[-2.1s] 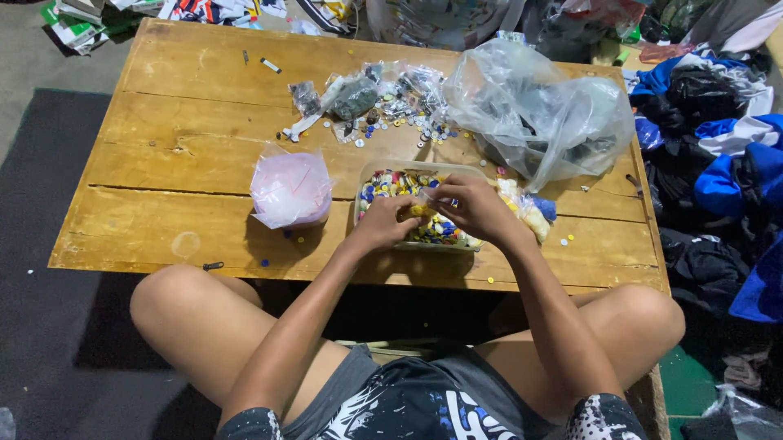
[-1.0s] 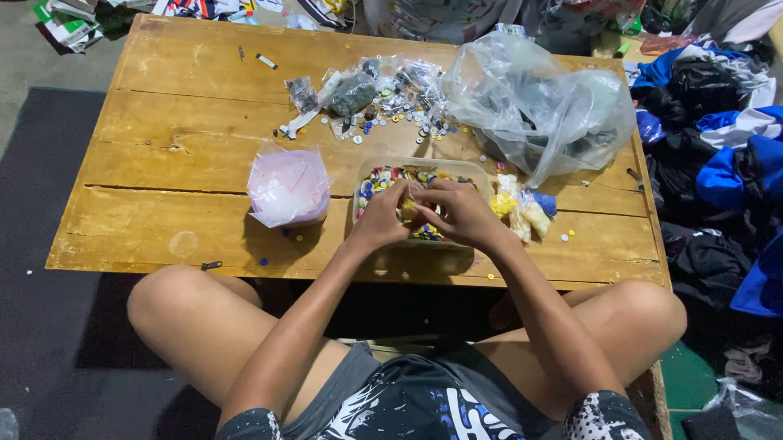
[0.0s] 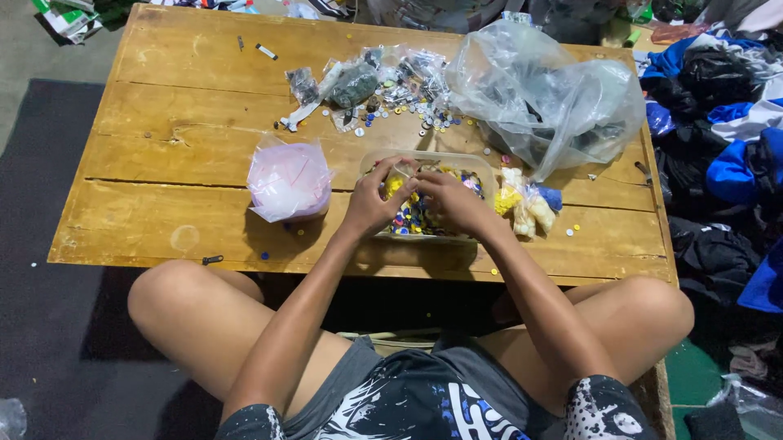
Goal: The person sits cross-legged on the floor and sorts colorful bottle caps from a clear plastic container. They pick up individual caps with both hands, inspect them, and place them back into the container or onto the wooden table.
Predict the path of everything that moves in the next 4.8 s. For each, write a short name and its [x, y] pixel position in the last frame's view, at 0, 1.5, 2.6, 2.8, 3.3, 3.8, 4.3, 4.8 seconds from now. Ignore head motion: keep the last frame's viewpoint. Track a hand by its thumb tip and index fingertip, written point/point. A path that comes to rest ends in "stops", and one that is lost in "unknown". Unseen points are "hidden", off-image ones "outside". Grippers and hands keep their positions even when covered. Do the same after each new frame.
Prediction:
right hand: [425, 201]/[408, 187] [453, 183]/[442, 176] [433, 202]/[433, 198] [434, 203]/[435, 197] [439, 197]/[440, 192] [428, 218]/[420, 212] [424, 208]/[419, 200] [410, 214]/[417, 206]

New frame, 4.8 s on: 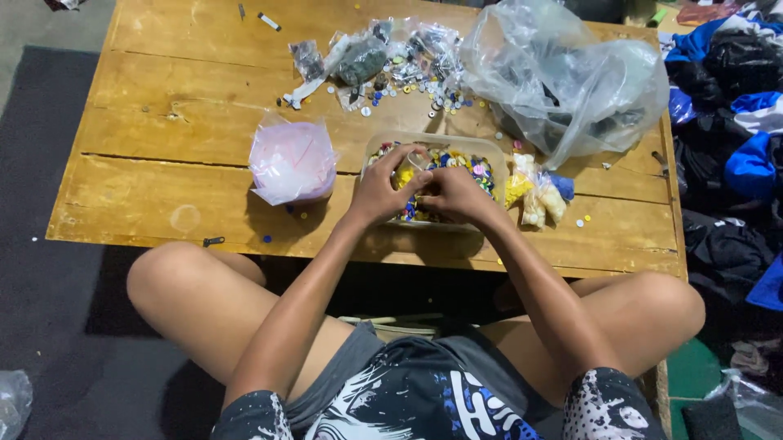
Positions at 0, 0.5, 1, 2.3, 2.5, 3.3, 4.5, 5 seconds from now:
small clear bag of yellow buttons: [407, 170] [416, 175] [420, 181] [407, 167] stops
left hand: [431, 177]/[426, 150] [435, 188]/[431, 157] [435, 195]/[433, 161] [428, 170]/[421, 147] stops
right hand: [418, 201]/[424, 192] [452, 164]/[446, 151] [445, 172]/[437, 164] [426, 200]/[419, 188] [432, 193]/[428, 187] [430, 189]/[430, 183] [436, 199]/[431, 196] [447, 177]/[442, 171]

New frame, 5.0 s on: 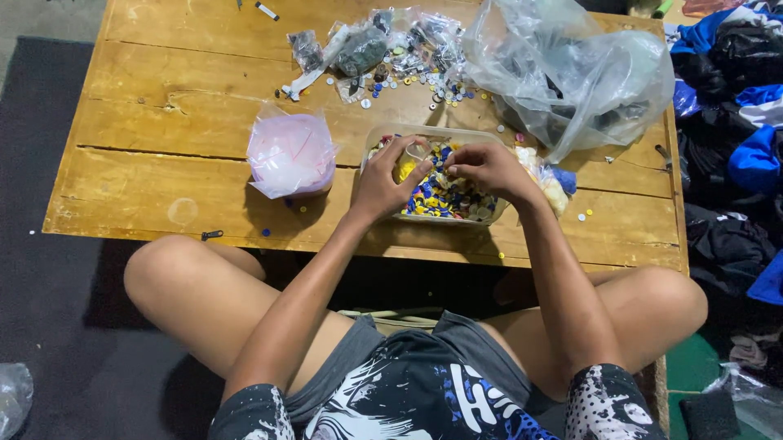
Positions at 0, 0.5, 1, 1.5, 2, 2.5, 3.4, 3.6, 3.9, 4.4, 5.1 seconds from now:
small clear bag of yellow buttons: [411, 161] [421, 172] [417, 173] [424, 168] [424, 163] [428, 165] [424, 167] [419, 163] [406, 163] [406, 165] [398, 157]
left hand: [431, 167]/[424, 144] [435, 184]/[432, 152] [431, 188]/[426, 156] [427, 187]/[428, 162] [417, 180]/[420, 167] [431, 182]/[426, 167] [425, 186]/[428, 162] [427, 178]/[424, 164] [432, 167]/[421, 147] [430, 165]/[424, 152] [421, 152]/[413, 133]
right hand: [448, 170]/[443, 164] [446, 159]/[442, 143] [430, 166]/[431, 158] [444, 167]/[436, 156] [445, 165]/[439, 159] [448, 164]/[442, 158] [441, 165]/[434, 159] [448, 142]/[443, 130] [436, 164]/[451, 140] [432, 193]/[421, 173] [461, 162]/[440, 150]

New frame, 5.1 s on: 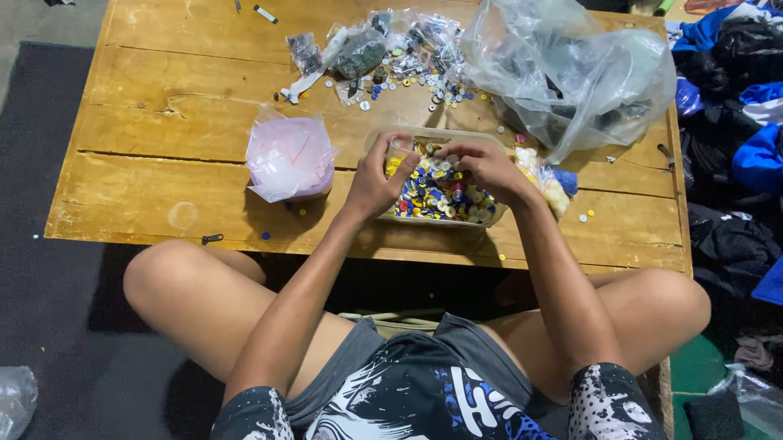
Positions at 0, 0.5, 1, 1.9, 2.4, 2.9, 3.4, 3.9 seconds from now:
right hand: [461, 163]/[440, 151] [455, 168]/[439, 146] [457, 175]/[432, 147] [451, 169]/[441, 150] [455, 165]/[442, 148] [443, 166]/[441, 154] [448, 162]/[444, 148] [444, 173]/[439, 159]

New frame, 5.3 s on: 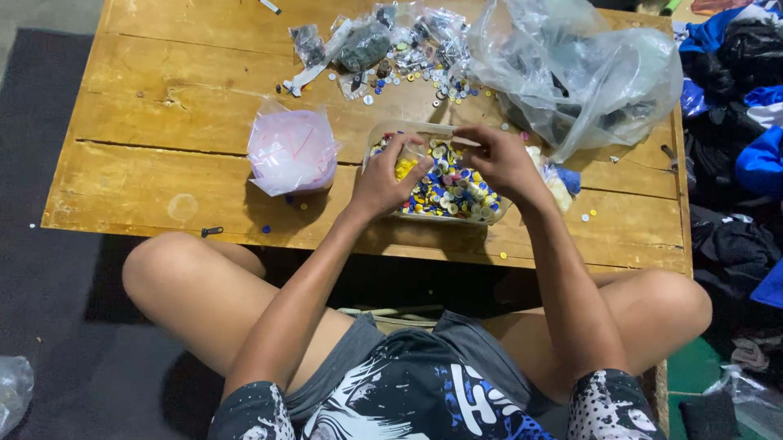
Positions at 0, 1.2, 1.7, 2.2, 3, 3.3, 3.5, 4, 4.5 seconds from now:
small clear bag of yellow buttons: [407, 164] [403, 160] [405, 160] [396, 153] [397, 147] [397, 150] [399, 152] [409, 152] [417, 160]
left hand: [432, 160]/[424, 140] [425, 155]/[419, 137] [425, 157]/[419, 139] [416, 142]/[416, 132] [416, 137]/[414, 130] [417, 139]/[414, 130] [419, 143]/[416, 133] [430, 150]/[425, 135] [435, 160]/[430, 141]
right hand: [460, 161]/[451, 133] [431, 175]/[419, 150] [466, 167]/[461, 157] [432, 163]/[412, 147] [459, 163]/[447, 147] [465, 169]/[456, 153] [465, 166]/[458, 156] [466, 162]/[456, 148] [452, 161]/[436, 149]

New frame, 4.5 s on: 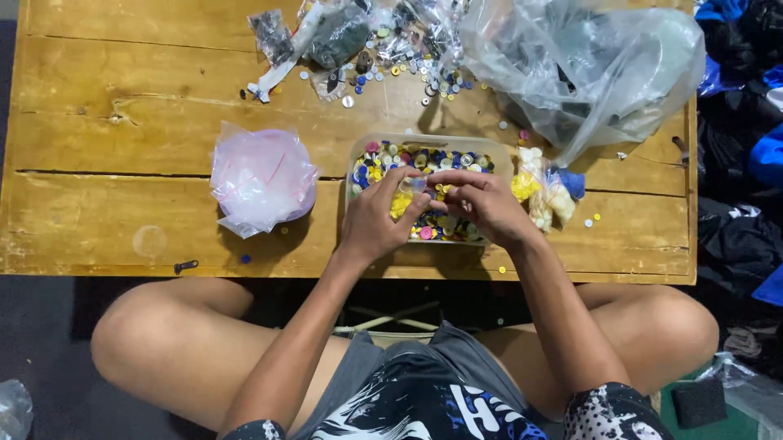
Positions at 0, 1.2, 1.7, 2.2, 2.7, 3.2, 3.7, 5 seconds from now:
small clear bag of yellow buttons: [406, 197] [407, 198] [409, 199] [414, 202] [414, 202] [388, 191] [376, 186] [372, 185]
left hand: [427, 198]/[421, 172] [429, 197]/[422, 173] [431, 202]/[424, 176] [434, 208]/[426, 181] [424, 219]/[412, 194] [409, 185]/[402, 167] [394, 177]/[390, 161] [390, 178]/[390, 164]
right hand: [447, 190]/[428, 175] [448, 179]/[435, 160] [448, 182]/[438, 164] [464, 174]/[448, 163] [439, 186]/[418, 160] [419, 181]/[417, 154] [436, 202]/[434, 187] [426, 174]/[410, 163]

